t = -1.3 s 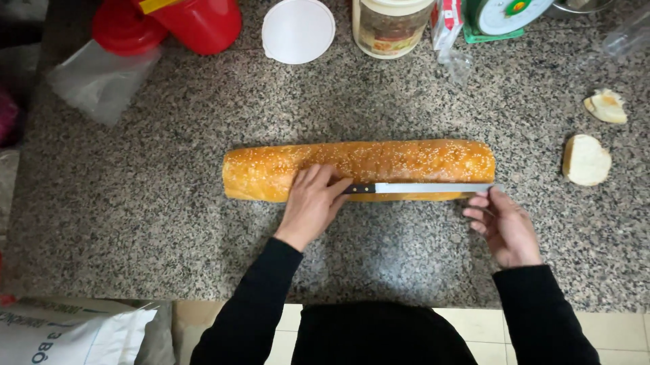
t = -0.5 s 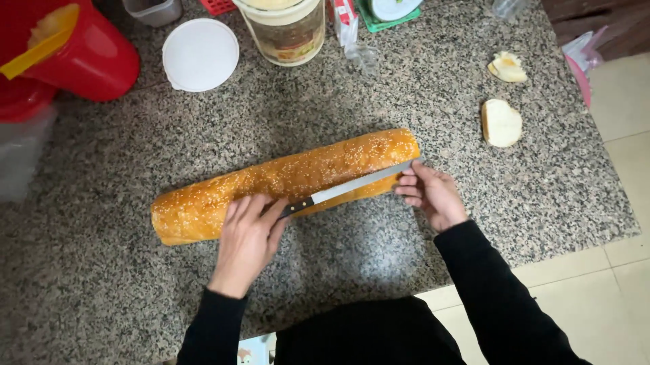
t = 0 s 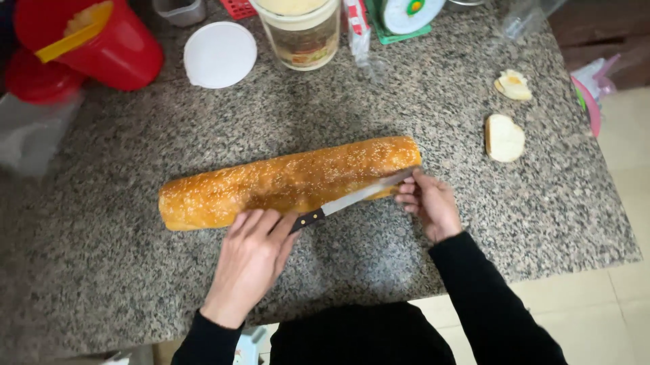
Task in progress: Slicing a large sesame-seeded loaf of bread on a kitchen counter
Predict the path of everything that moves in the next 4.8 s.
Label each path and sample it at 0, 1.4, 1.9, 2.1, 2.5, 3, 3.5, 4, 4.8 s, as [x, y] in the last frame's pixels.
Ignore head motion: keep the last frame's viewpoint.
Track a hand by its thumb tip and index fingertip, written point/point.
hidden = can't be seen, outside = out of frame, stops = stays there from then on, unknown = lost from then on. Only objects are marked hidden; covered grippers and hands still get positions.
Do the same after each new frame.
bread knife with dark handle: [348, 201] [286, 193] stops
left hand: [295, 237]/[295, 212] [301, 252]/[289, 242] [300, 248]/[290, 238] [299, 248]/[288, 238] [299, 247]/[289, 238] [300, 250]/[290, 240] stops
right hand: [415, 172]/[405, 181] [289, 218]/[287, 153] stops

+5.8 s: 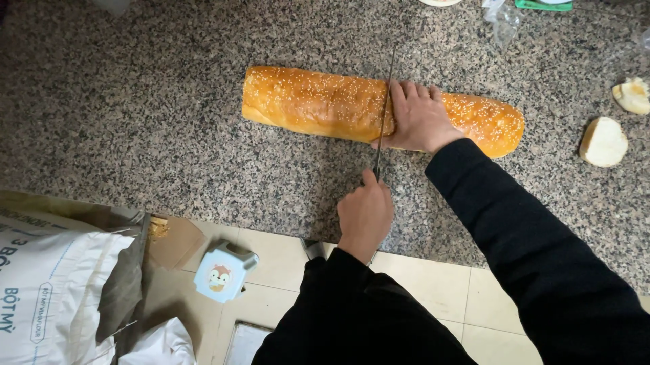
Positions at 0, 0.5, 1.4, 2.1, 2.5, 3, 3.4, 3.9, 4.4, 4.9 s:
bread knife with dark handle: [383, 119] [383, 128] [379, 142] [380, 128] [378, 132] [376, 145] [375, 142] [374, 156] [373, 152] [374, 146]
left hand: [382, 184]/[366, 171] [380, 192]/[364, 180] [379, 204]/[361, 190] [386, 195]/[365, 176] [383, 186]/[365, 173] [378, 198]/[363, 185] [380, 192]/[363, 180] [378, 207]/[358, 193] [376, 198]/[359, 186] [377, 187]/[358, 172]

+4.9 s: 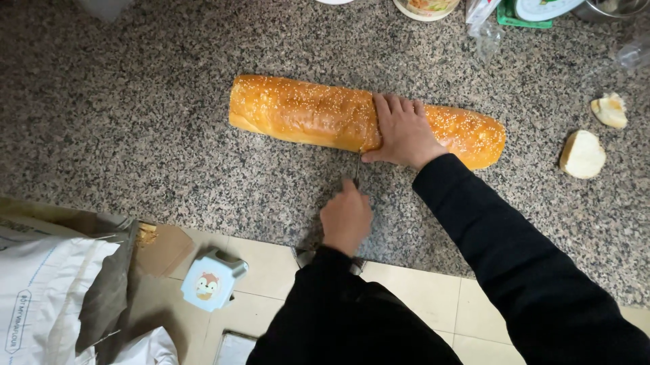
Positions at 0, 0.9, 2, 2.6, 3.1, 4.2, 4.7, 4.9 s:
bread knife with dark handle: [360, 155] [354, 182] [325, 190] [333, 179] [305, 175] [263, 164] [278, 141] [296, 126]
sesame half loaf with rounded end: hidden hidden hidden [434, 123] [475, 135] [463, 150] stops
left hand: [361, 196]/[344, 181] [355, 238]/[346, 240] [322, 257]/[317, 250] [330, 247]/[324, 238] [302, 234]/[298, 223] [257, 220]/[252, 216] [277, 197]/[272, 190] [292, 181]/[287, 173]
right hand: [359, 165]/[376, 95] [360, 162]/[374, 91] [468, 161]/[449, 161] [489, 127]/[460, 129] [541, 134]/[501, 130] [368, 121]/[375, 117] [369, 128]/[365, 123] [374, 142]/[368, 133]

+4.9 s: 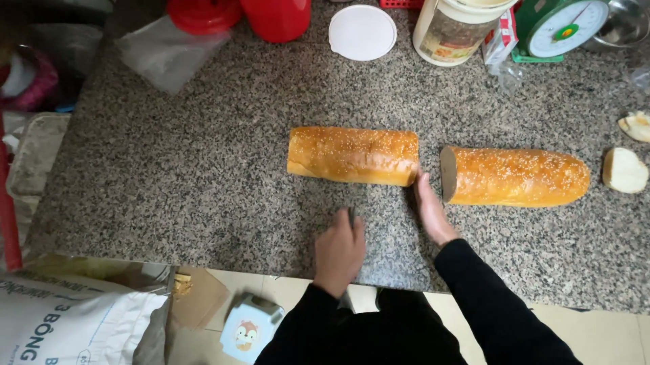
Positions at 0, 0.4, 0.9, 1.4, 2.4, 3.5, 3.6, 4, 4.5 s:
bread knife with dark handle: [354, 167] [361, 149] [358, 147] [358, 146] [359, 150] stops
left hand: [357, 218]/[347, 211] [362, 205]/[351, 197] stops
right hand: [431, 176]/[419, 168] [426, 185]/[415, 173] [427, 184]/[417, 172] [429, 182]/[417, 172] [360, 182]/[385, 123] [353, 189]/[362, 129] [353, 189]/[362, 129] [355, 190]/[361, 130] [348, 190]/[362, 130]

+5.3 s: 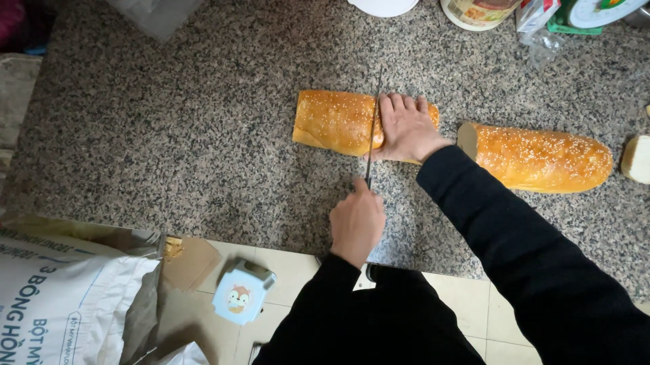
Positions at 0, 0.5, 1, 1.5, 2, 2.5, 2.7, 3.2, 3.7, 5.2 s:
bread knife with dark handle: [373, 130] [370, 145] [370, 144] [371, 137] [367, 150] [365, 163] [365, 154] [364, 157] [362, 168] [358, 187]
left hand: [377, 196]/[359, 181] [371, 210]/[354, 196] [372, 206]/[357, 194] [377, 194]/[358, 182] [374, 201]/[358, 195] [367, 217]/[352, 207] [375, 194]/[358, 184] [374, 197]/[358, 193] [363, 220]/[347, 208] [363, 237]/[357, 241]

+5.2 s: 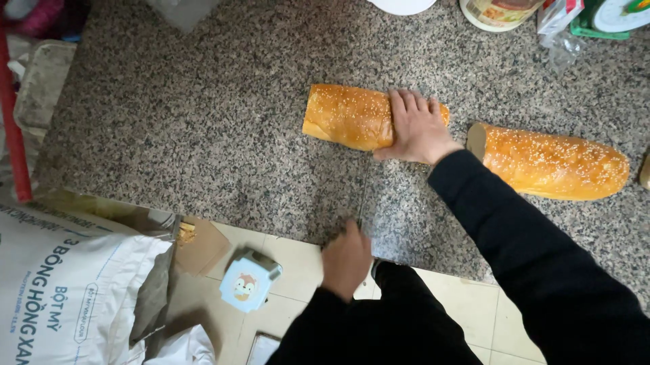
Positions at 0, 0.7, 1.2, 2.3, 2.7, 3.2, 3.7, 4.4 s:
bread knife with dark handle: [365, 182] [302, 191] [311, 175] [415, 120] [417, 118] [416, 119] [440, 121] [417, 124]
left hand: [366, 231]/[360, 235] [297, 246]/[293, 239] [293, 233]/[291, 219] [407, 182]/[391, 169] [408, 180]/[393, 165] [408, 180]/[393, 169] [435, 189]/[419, 180] [414, 185]/[396, 173]
right hand: [372, 160]/[389, 86] [428, 137]/[413, 144] [436, 118]/[422, 121] [418, 195]/[434, 176] [419, 194]/[435, 176] [418, 195]/[436, 175] [424, 197]/[435, 177] [402, 156]/[431, 92]

